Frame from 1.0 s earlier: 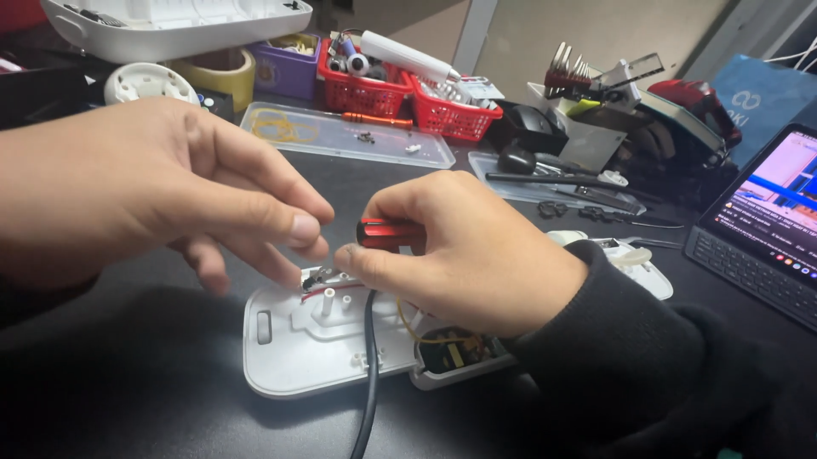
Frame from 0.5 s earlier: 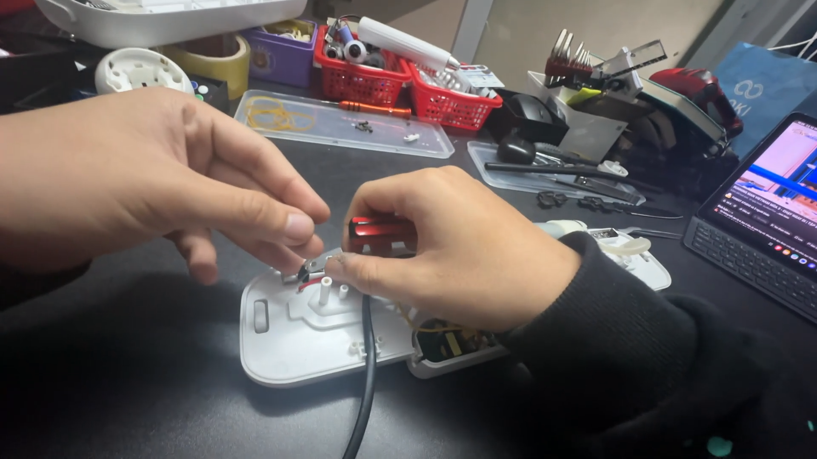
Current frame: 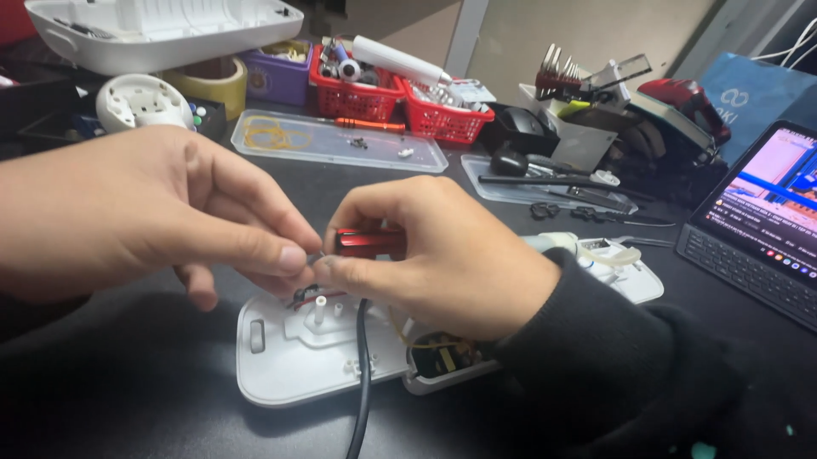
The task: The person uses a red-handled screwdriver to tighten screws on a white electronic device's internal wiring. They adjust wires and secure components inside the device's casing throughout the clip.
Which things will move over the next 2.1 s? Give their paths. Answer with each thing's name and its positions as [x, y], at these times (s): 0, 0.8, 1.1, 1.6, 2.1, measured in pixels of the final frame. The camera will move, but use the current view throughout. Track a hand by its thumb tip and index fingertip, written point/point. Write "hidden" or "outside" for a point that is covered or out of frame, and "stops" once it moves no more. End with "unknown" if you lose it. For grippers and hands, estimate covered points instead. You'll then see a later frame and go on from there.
red-handled screwdriver: [369, 244] [392, 200] [402, 188] [384, 217] [373, 230]
small metal bracket strip: [314, 260] [294, 229] [300, 199] [302, 210] [284, 227]
left hand: [297, 263]/[318, 267] [289, 207]/[309, 204] [282, 176]/[297, 168] [283, 183]/[300, 170] [293, 182]/[303, 180]
right hand: [315, 275]/[339, 275] [316, 210]/[339, 223] [330, 191]/[352, 205] [321, 227]/[342, 240] [316, 243]/[330, 255]

